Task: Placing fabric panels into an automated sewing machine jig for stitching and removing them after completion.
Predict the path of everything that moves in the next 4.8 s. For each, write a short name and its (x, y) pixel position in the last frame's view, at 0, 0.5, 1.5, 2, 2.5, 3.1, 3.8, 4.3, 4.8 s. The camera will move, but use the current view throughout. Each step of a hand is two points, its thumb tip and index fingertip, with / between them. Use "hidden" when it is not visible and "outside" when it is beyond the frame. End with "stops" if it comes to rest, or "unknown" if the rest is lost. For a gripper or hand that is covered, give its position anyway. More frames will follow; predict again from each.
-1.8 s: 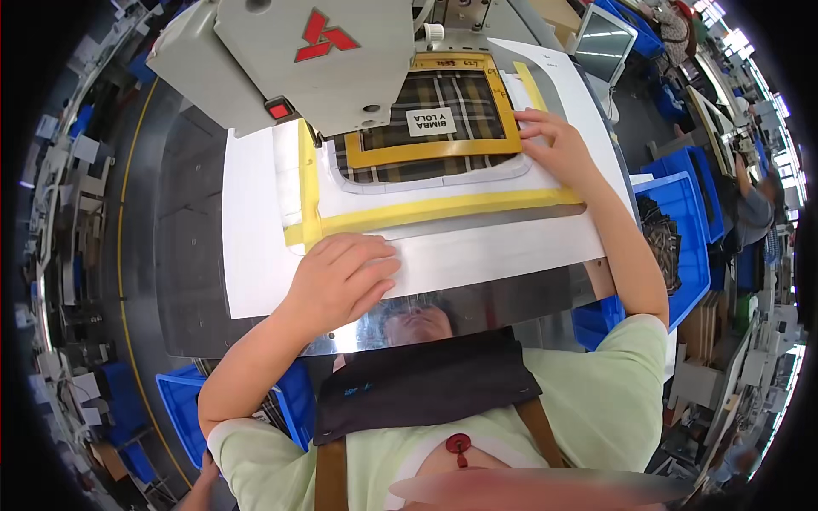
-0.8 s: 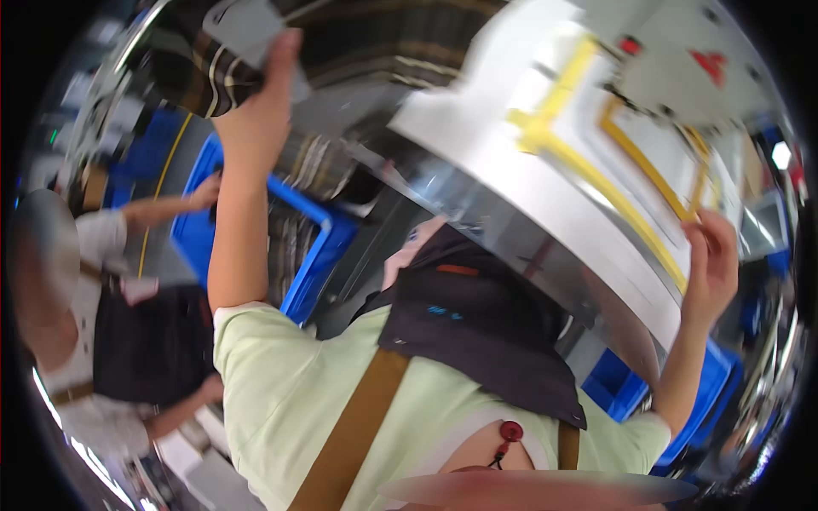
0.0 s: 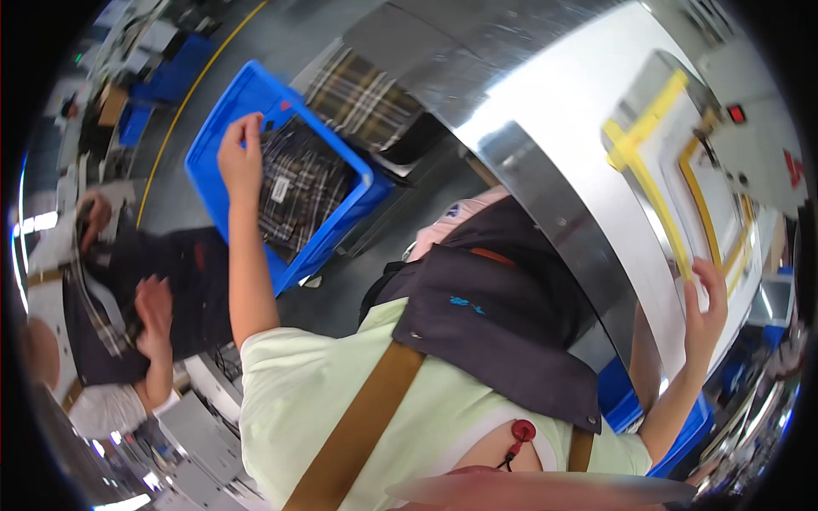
small translucent white strip: hidden (643, 249) (642, 230) (670, 201) (662, 174) (672, 170) hidden hidden hidden
left hand: (251, 120)/(255, 118) (632, 219)/(638, 209) (626, 204)/(626, 196) (671, 196)/(659, 181) (655, 213)/(666, 199) (643, 201)/(666, 173) (642, 189)/(668, 159) (644, 186)/(669, 159) (644, 214)/(662, 204)
right hand: (688, 282)/(696, 264) (662, 279)/(671, 264) (654, 263)/(654, 259) (672, 214)/(669, 210) (677, 185)/(677, 193) (675, 177)/(678, 191) (696, 224)/(703, 245) (699, 226)/(711, 240) (726, 240)/(724, 242)

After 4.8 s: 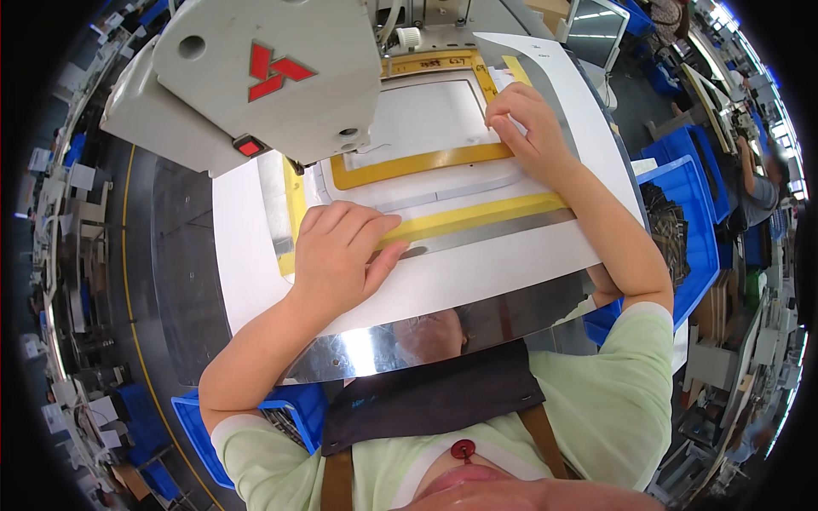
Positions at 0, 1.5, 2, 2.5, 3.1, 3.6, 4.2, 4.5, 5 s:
plaid fabric panel with white label and gray strip: hidden outside outside outside outside (312, 507) (618, 435) (540, 390) (520, 369)
left hand: (396, 243)/(392, 220) (257, 358)/(246, 360) (252, 357)/(246, 361) (281, 510)/outside outside outside/(144, 452) unknown
right hand: (490, 116)/(495, 115) (526, 103)/(509, 102) (521, 89)/(503, 88) (515, 81)/(494, 84) (511, 88)/(487, 89) (507, 403)/(502, 382) (635, 280)/(648, 253) (592, 282)/(584, 263) (591, 272)/(579, 253)

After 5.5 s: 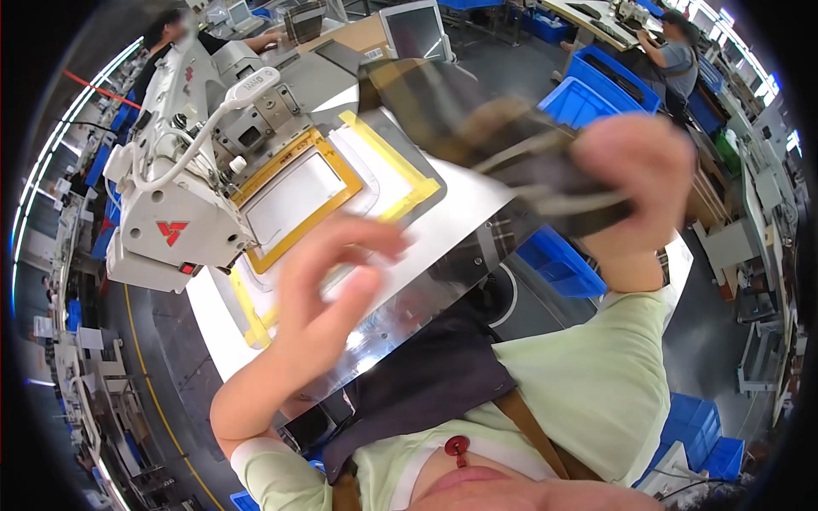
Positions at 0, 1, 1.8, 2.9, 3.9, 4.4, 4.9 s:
plaid fabric panel with white label and gray strip: (498, 141) (465, 174) (455, 207) (407, 263) (428, 259) (424, 246) (428, 258)
thin pale cord: hidden hidden hidden hidden hidden (474, 59) (501, 55)
left hand: (382, 257)/(396, 242) (435, 245)/(430, 199) (431, 222)/(443, 212) (371, 191)/(375, 199) (358, 215)/(371, 217) (375, 188)/(391, 197) (397, 195)/(399, 194)
right hand: (551, 175)/(547, 140) (473, 233)/(474, 218) (476, 218)/(479, 199) (563, 251)/(562, 245) (470, 117)/(476, 117) (493, 55)/(492, 64) (531, 51)/(517, 54)

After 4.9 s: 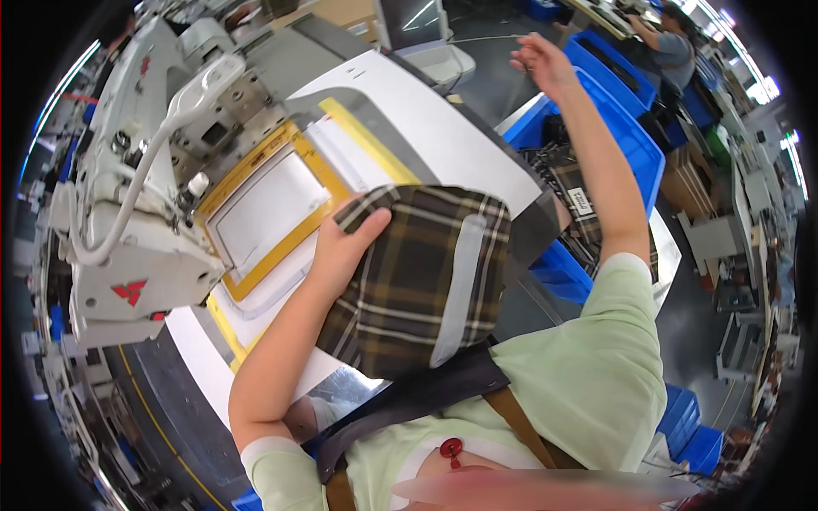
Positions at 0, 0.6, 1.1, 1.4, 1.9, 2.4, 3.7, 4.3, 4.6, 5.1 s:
plaid fabric panel with white label and gray strip: (419, 278) (419, 285) (423, 282) (421, 282) (420, 271) (630, 106) hidden hidden hidden hidden
small translucent white strip: hidden hidden hidden hidden hidden hidden (323, 322) (340, 305) (299, 257) hidden
thin pale cord: (492, 38) (478, 17) (493, 28) (459, 78) hidden hidden hidden hidden hidden hidden
left hand: (382, 208)/(383, 205) (393, 230)/(386, 219) (382, 226)/(378, 213) (387, 222)/(384, 211) (364, 218)/(361, 205) (353, 232)/(349, 192) (315, 333)/(300, 325) (323, 327)/(311, 314) (290, 301)/(272, 294) (294, 461)/(294, 463)
right hand: (527, 36)/(510, 39) (502, 17)/(496, 12) outside (477, 66)/(474, 69) (468, 145)/(456, 122) (676, 113)/(679, 104) (345, 319)/(324, 303) (360, 283)/(367, 266) (348, 243)/(342, 237) (337, 212)/(327, 209)

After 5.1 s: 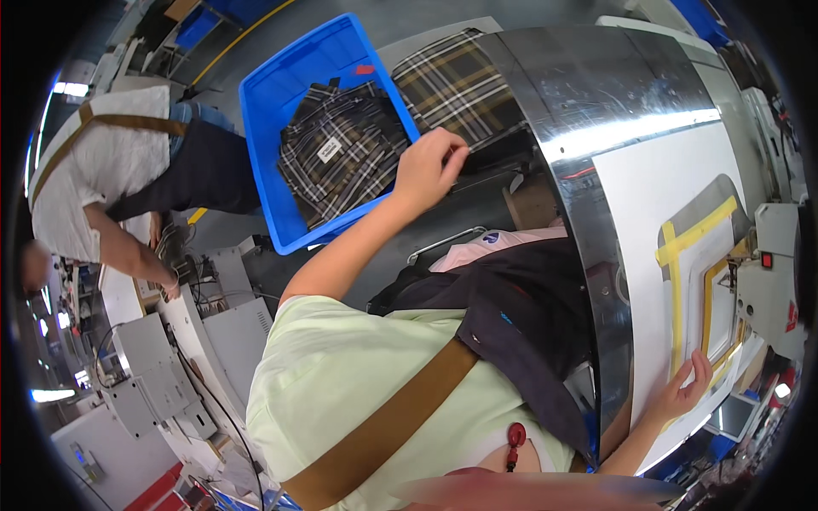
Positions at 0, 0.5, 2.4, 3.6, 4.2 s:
plaid fabric panel without label: (456, 89) (454, 87) (641, 214) (642, 196) (641, 207)
left hand: (468, 154)/(464, 151) (481, 120)/(470, 111) (703, 207)/(702, 187) (711, 201)/(701, 178) (700, 208)/(697, 185)
right hand: (691, 362)/(695, 353) (688, 361)/(691, 352) (668, 284)/(668, 253) (676, 281)/(674, 249) (649, 280)/(655, 253)

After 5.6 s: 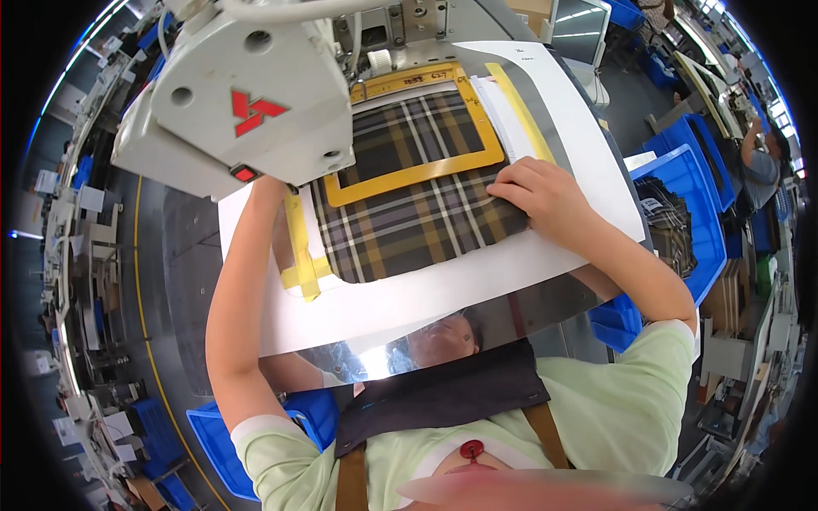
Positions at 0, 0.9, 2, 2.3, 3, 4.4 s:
plaid fabric panel without label: (415, 189) (417, 155) (408, 154) (413, 155) (410, 154) (412, 145)
left hand: (313, 134)/(303, 116) (289, 166)/(282, 149) (372, 270)/(362, 234) (375, 275)/(371, 239) (357, 274)/(354, 240) (410, 243)/(391, 230)
right hand: (516, 199)/(499, 188) (469, 70)/(473, 64) (509, 222)/(498, 196) (515, 226)/(504, 198) (501, 234)/(492, 208) (534, 191)/(518, 176)

